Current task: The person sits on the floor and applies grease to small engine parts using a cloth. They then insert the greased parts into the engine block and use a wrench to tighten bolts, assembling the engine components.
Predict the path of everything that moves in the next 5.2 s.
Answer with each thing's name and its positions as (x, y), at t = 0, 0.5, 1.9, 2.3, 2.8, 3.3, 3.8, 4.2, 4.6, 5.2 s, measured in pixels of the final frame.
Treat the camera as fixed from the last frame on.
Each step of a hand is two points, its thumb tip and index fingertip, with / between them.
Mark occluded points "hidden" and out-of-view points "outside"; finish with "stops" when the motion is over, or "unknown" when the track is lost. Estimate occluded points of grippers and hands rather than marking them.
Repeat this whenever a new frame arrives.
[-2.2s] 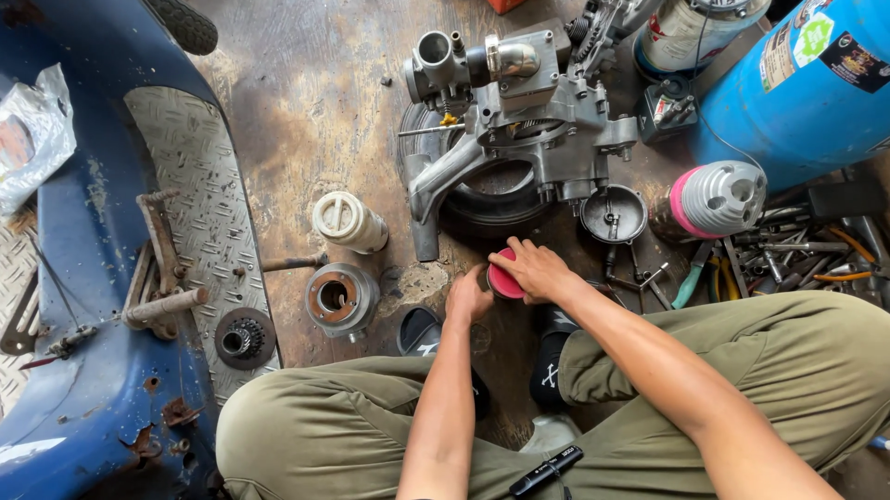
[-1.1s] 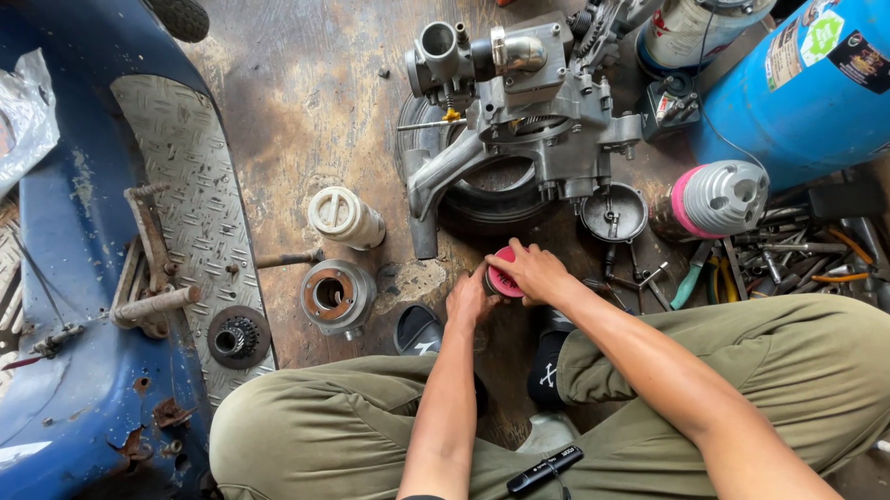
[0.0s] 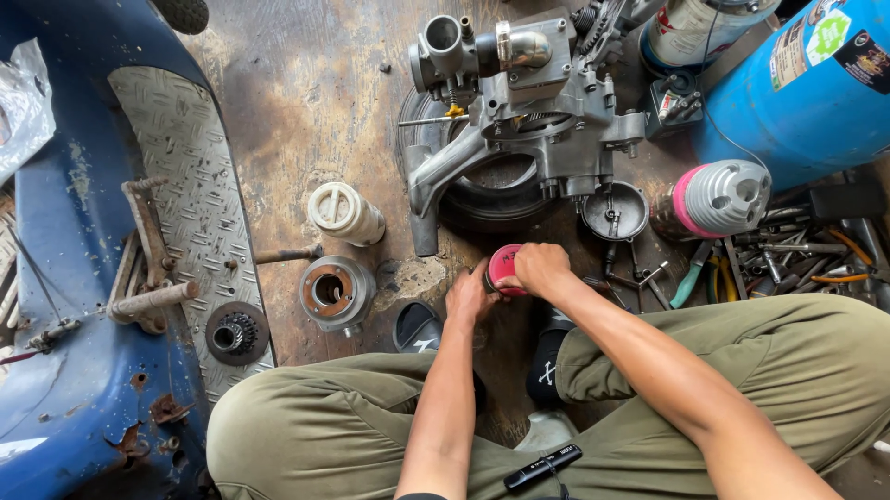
left hand: (501, 297)/(487, 256) (515, 307)/(491, 251) (535, 193)/(542, 180) (525, 186)/(533, 179) (529, 184)/(534, 177) (527, 181)/(533, 174) stops
right hand: (500, 293)/(530, 245) (533, 299)/(496, 247) (577, 190)/(573, 183) (598, 120)/(574, 130) (586, 123)/(575, 131) (586, 125)/(571, 136) (582, 124)/(572, 135) (586, 124)/(571, 134) stops

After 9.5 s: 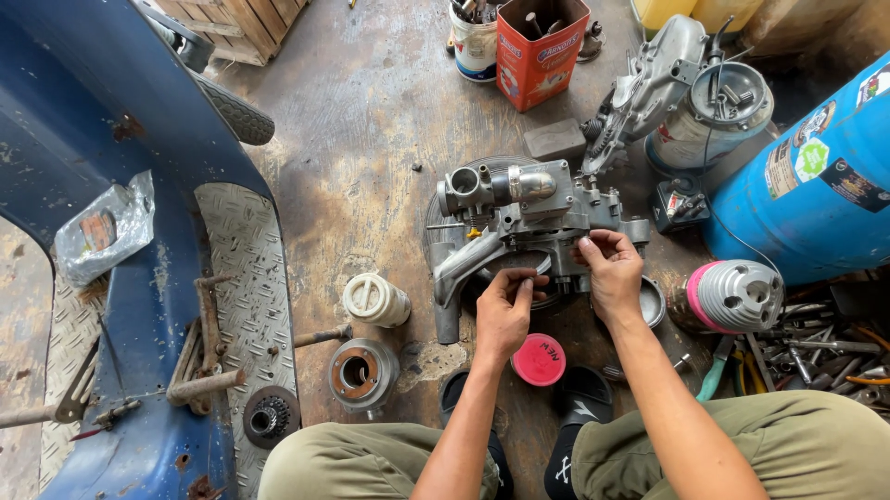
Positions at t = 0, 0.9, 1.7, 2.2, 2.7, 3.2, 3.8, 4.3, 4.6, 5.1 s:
left hand: (528, 281)/(535, 273) (526, 280)/(533, 273) (527, 281)/(534, 273) (526, 280)/(534, 273) (526, 280)/(533, 273) (520, 272)/(518, 261) (530, 277)/(529, 265) (524, 275)/(530, 271) (530, 284)/(531, 278) (534, 288)/(528, 280)
right hand: (585, 241)/(589, 233) (586, 241)/(589, 231) (587, 240)/(593, 231) (588, 240)/(588, 233) (588, 241)/(589, 236) (548, 284)/(545, 270) (547, 288)/(545, 274) (549, 281)/(544, 270) (550, 282)/(543, 276) (550, 278)/(543, 277)

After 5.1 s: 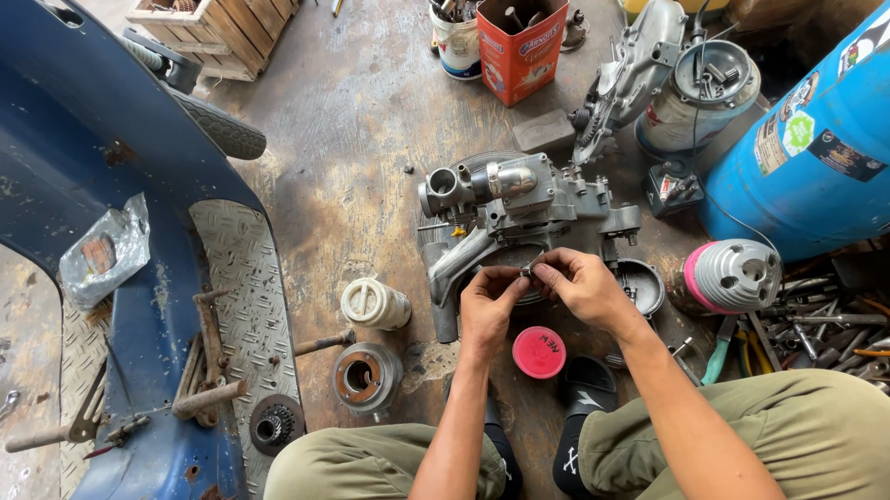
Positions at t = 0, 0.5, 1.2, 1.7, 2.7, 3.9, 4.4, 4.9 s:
small metal nut: (526, 271) (526, 270) (528, 273) (528, 279) hidden hidden hidden (584, 253)
left hand: (523, 281)/(517, 273) (526, 280)/(517, 265) (526, 282)/(513, 256) (526, 286)/(516, 263) (519, 239)/(492, 232) (509, 235)/(495, 237) (507, 234)/(495, 241) (562, 246)/(568, 247)
right hand: (538, 271)/(531, 269) (536, 270)/(531, 270) (540, 275)/(534, 270) (538, 282)/(526, 271) (565, 256)/(558, 249) (567, 245)/(566, 239) (569, 244)/(568, 237) (602, 255)/(605, 249)

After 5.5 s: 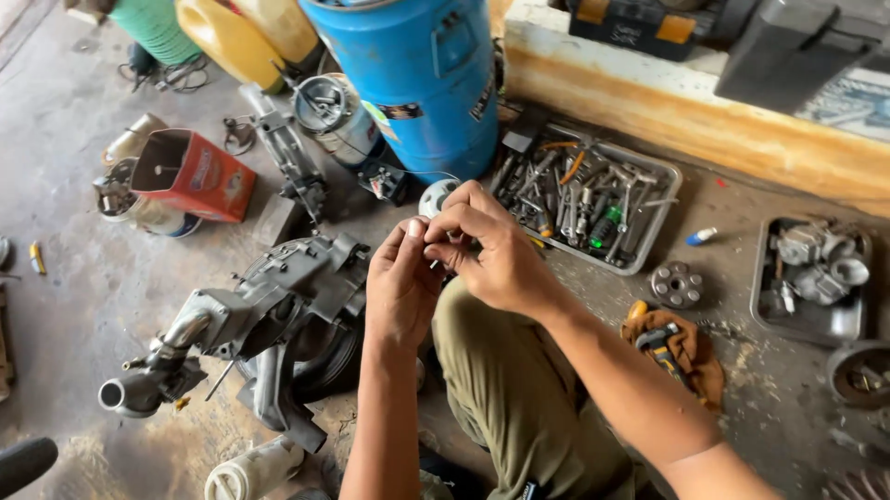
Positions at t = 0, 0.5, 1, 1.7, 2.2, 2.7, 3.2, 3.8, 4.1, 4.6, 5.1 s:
left hand: (411, 227)/(431, 226) (578, 238)/(582, 244) (784, 286)/(787, 284) (584, 127)/(580, 125) (515, 150)/(515, 144) (522, 165)/(520, 160) (506, 141)/(505, 139) outside outside unknown
right hand: (427, 250)/(435, 235) (732, 284)/(728, 273) outside (668, 219)/(658, 207) (702, 196)/(698, 182) (706, 194)/(701, 183) (695, 192)/(689, 181) outside outside unknown

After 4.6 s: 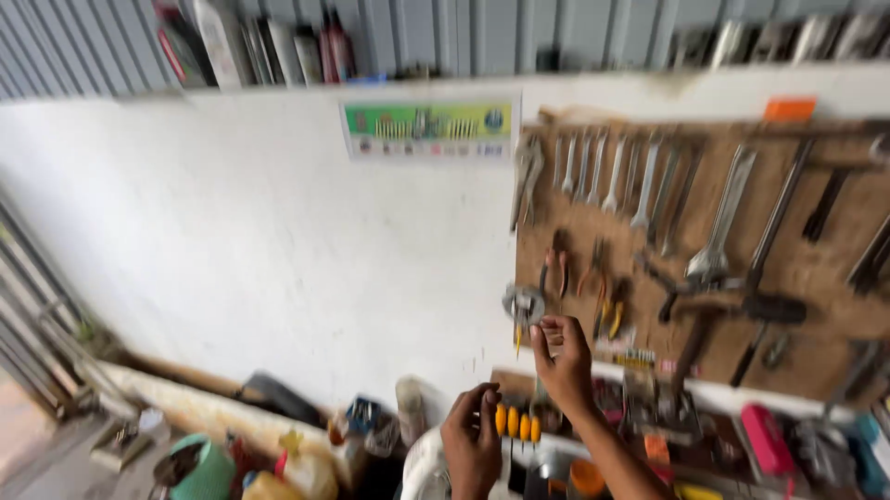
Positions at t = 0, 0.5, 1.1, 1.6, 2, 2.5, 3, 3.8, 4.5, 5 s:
silver locking pliers: (527, 178) (527, 178) (539, 180) (539, 189) (542, 187) (544, 189) (540, 188) (464, 462) outside outside
left hand: (488, 394)/(493, 387) (533, 253)/(536, 247) (528, 239)/(528, 235) (535, 244)/(537, 240) (530, 240)/(533, 239) (511, 235)/(514, 238) (499, 232)/(506, 238) outside outside outside
right hand: (534, 331)/(544, 322) (507, 223)/(538, 201) (513, 213)/(539, 196) (514, 212)/(537, 199) (514, 211)/(534, 197) (517, 214)/(536, 198) (536, 212)/(546, 202) outside/(461, 495) outside outside

